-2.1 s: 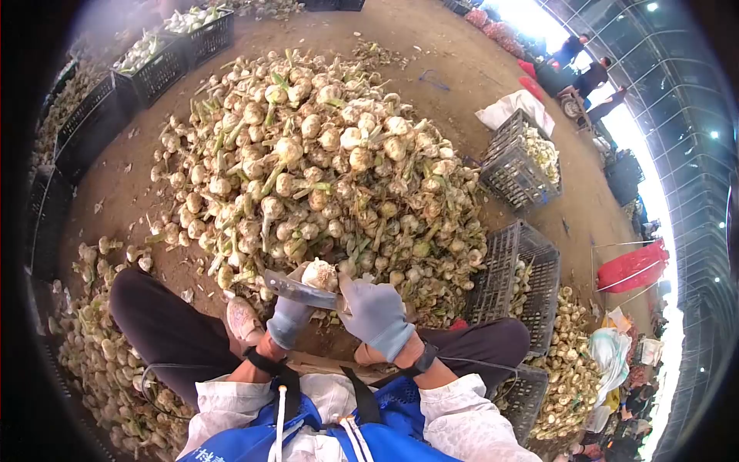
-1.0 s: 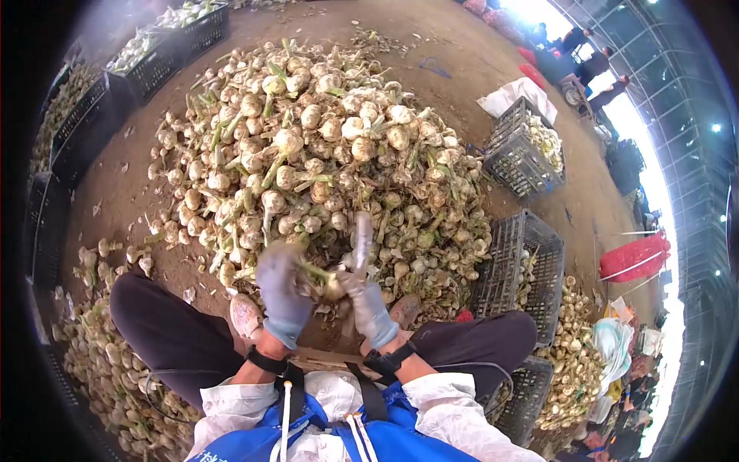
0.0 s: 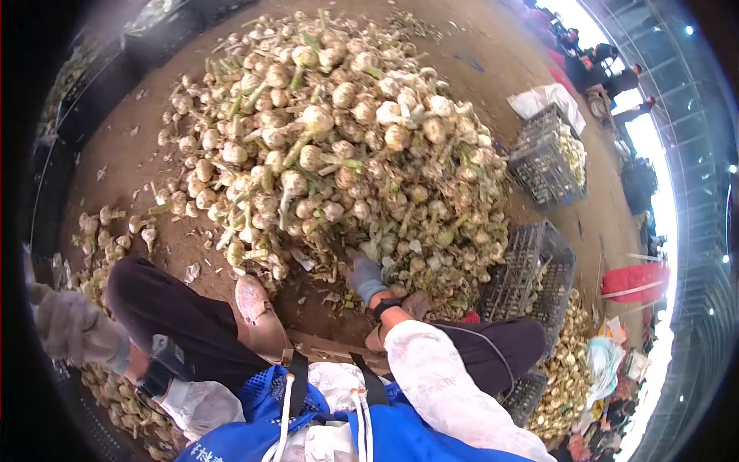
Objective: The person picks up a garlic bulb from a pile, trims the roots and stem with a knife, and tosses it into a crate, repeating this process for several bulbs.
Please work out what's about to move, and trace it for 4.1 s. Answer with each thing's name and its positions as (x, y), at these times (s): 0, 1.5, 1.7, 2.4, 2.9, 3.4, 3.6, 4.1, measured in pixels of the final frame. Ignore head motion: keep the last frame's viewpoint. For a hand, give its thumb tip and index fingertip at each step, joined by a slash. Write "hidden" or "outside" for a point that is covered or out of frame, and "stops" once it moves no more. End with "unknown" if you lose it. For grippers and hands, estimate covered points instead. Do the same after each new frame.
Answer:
metal knife: hidden (322, 297) (337, 297) (370, 242) (337, 276) (448, 170) (472, 148) (477, 169)
garlic bulb: hidden (345, 276) (348, 279) (341, 290) (331, 269) (77, 249) hidden hidden
right hand: (344, 264)/(351, 250) (375, 299)/(373, 276) (380, 299)/(372, 266) (350, 281)/(349, 274) (371, 291)/(376, 271) (470, 203)/(469, 211) (465, 170)/(477, 171) (457, 197)/(450, 202)

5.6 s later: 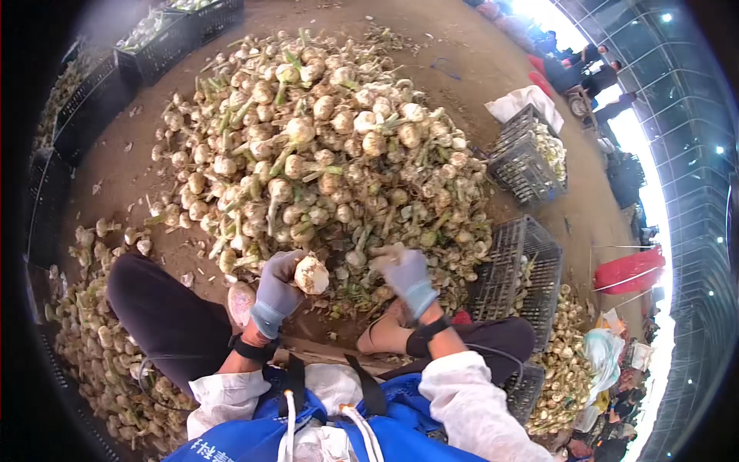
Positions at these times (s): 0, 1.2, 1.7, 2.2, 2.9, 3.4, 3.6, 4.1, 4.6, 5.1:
metal knife: hidden (335, 238) (400, 183) (441, 149) (487, 124) (438, 152) (418, 165) (297, 245) (294, 280) (335, 257)
garlic bulb with long green leaf: hidden hidden hidden hidden hidden (283, 248) (292, 248) (309, 278) (317, 271) (314, 280)
small garlic bulb: hidden hidden hidden hidden (462, 157) (495, 154) (557, 168) hidden hidden hidden
left hand: (322, 283)/(313, 268) (320, 263)/(327, 253) (314, 258)/(319, 246) (41, 277)/(44, 288) (263, 222)/(274, 225) (283, 235)/(298, 242) (296, 238)/(310, 242) (302, 291)/(308, 274) (303, 285)/(301, 268) (312, 281)/(317, 262)
right hand: (380, 258)/(382, 254) (330, 276)/(327, 274) (386, 282)/(391, 275) (441, 167)/(451, 166) (468, 144)/(472, 141) (497, 158)/(501, 145) (556, 176)/(558, 159) (349, 291)/(345, 258) (341, 290)/(345, 281) (398, 256)/(401, 257)

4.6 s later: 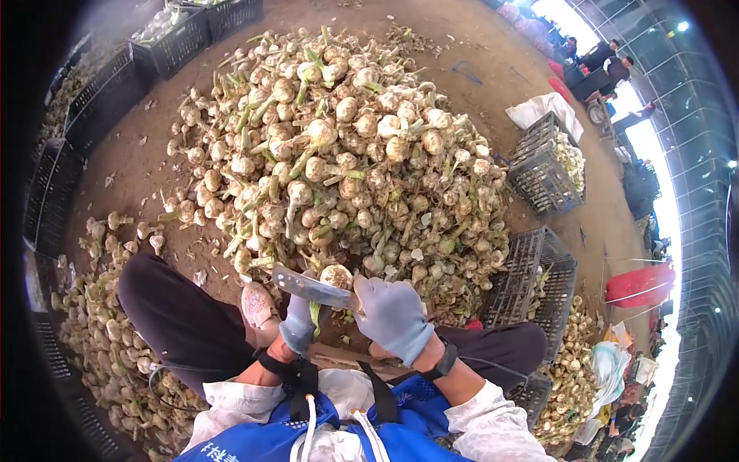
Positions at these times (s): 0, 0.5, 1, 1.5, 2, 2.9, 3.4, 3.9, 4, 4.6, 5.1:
metal knife: (313, 289) (356, 266) (392, 246) (347, 264) (362, 236) hidden hidden hidden hidden hidden hidden
garlic bulb with long green leaf: (336, 278) (333, 289) (362, 276) (339, 280) (336, 268) hidden hidden hidden hidden hidden hidden
brownish garlic bulb: hidden hidden hidden hidden hidden hidden (252, 247) (260, 249) (264, 250) (279, 245) (286, 249)
white garlic bulb with stem: hidden hidden hidden hidden hidden hidden hidden (409, 115) (420, 119) (580, 280) hidden
left hand: (321, 292)/(320, 274) (332, 291)/(338, 271) (322, 275)/(323, 260) (349, 288)/(345, 272) (340, 273)/(336, 259) (120, 265)/(131, 249) (261, 246)/(262, 243) (270, 246)/(277, 249) (274, 250)/(275, 247) (290, 247)/(294, 247) (299, 245)/(306, 258)
right hand: (361, 301)/(366, 292) (418, 265)/(420, 266) (378, 273)/(362, 273) (373, 287)/(375, 271) (364, 279)/(368, 256) (457, 156)/(470, 154) (403, 141)/(406, 122) (396, 148)/(393, 132) (398, 142)/(398, 129) (571, 262)/(576, 266) (482, 209)/(484, 212)

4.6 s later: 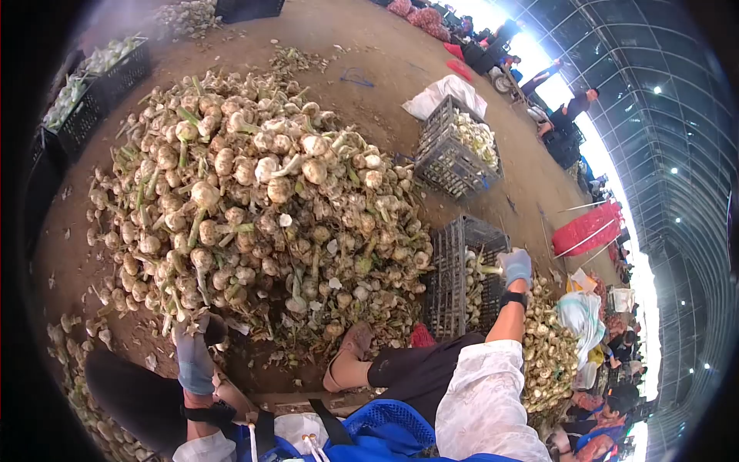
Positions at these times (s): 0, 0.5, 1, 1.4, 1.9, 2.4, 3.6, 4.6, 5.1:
metal knife: hidden hidden hidden (275, 325) (234, 358) (250, 363) (250, 330) (342, 138) (264, 334)
brownish garlic bulb: (194, 321) (198, 325) (222, 325) (257, 344) (244, 339) (261, 346) (255, 329) hidden hidden
garlic bulb: hidden (392, 211) (427, 175) hidden hidden hidden hidden hidden hidden
large garlic bulb: (314, 171) (314, 171) (314, 171) (314, 171) (314, 171) (314, 171) (314, 171) (303, 177) (242, 317)
left hand: (204, 320)/(208, 318) (207, 319)/(219, 328) (229, 317)/(241, 316) (270, 360)/(273, 333) (248, 357)/(236, 328) (268, 362)/(264, 339) (268, 342)/(262, 329) (199, 307)/(222, 308) (250, 336)/(252, 319)
right hand: (497, 245)/(504, 246) (387, 220)/(391, 221) (446, 199)/(450, 193) (282, 375)/(286, 362) (275, 356)/(272, 343) (288, 355)/(280, 335) (288, 339)/(283, 325) (314, 161)/(310, 169) (278, 354)/(276, 336)

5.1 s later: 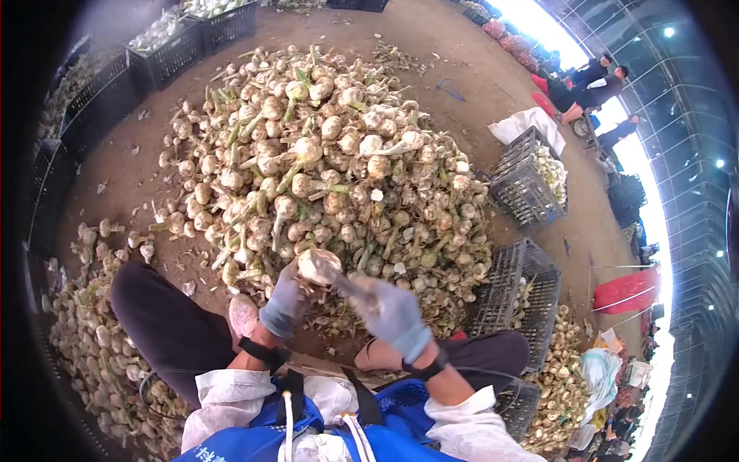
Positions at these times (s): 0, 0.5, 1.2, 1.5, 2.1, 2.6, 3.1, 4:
metal knife: (342, 283) (311, 300) (323, 309) (319, 312) (370, 263) (348, 270) (421, 122) (309, 280)
large garlic bulb: (318, 266) (325, 286) (328, 300) (330, 306) (340, 292) (324, 278) hidden hidden
garlic bulb with long pale stem: (412, 140) (412, 140) (412, 140) (412, 140) (412, 140) (412, 140) (408, 138) (327, 272)
left hand: (323, 283)/(330, 268) (322, 308)/(329, 288) (327, 319)/(340, 298) (320, 319)/(328, 298) (312, 280)/(315, 261) (319, 284)/(329, 271) (47, 289)/(43, 274) (318, 291)/(326, 266)
right hand: (349, 304)/(353, 288) (351, 308)/(359, 299) (358, 312)/(360, 302) (357, 310)/(359, 304) (358, 280)/(338, 289) (377, 291)/(378, 285) (398, 148)/(401, 141) (353, 291)/(356, 282)

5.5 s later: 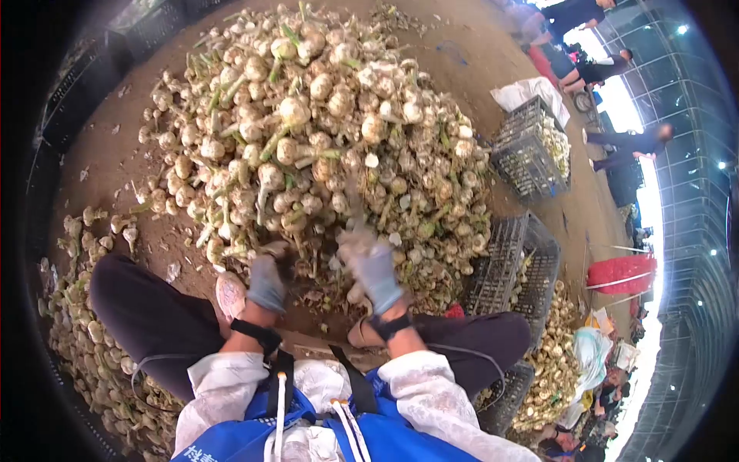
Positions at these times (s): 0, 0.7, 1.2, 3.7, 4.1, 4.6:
left hand: (280, 250)/(285, 246) (270, 252)/(274, 245) (241, 239)/(243, 230) (105, 325)/(119, 325) (298, 249)/(303, 251) (324, 251)/(324, 237)
right hand: (347, 250)/(347, 241) (341, 298)/(349, 292) (326, 303)/(333, 297) (395, 273)/(396, 272) (393, 253)/(396, 254) (311, 255)/(320, 231)

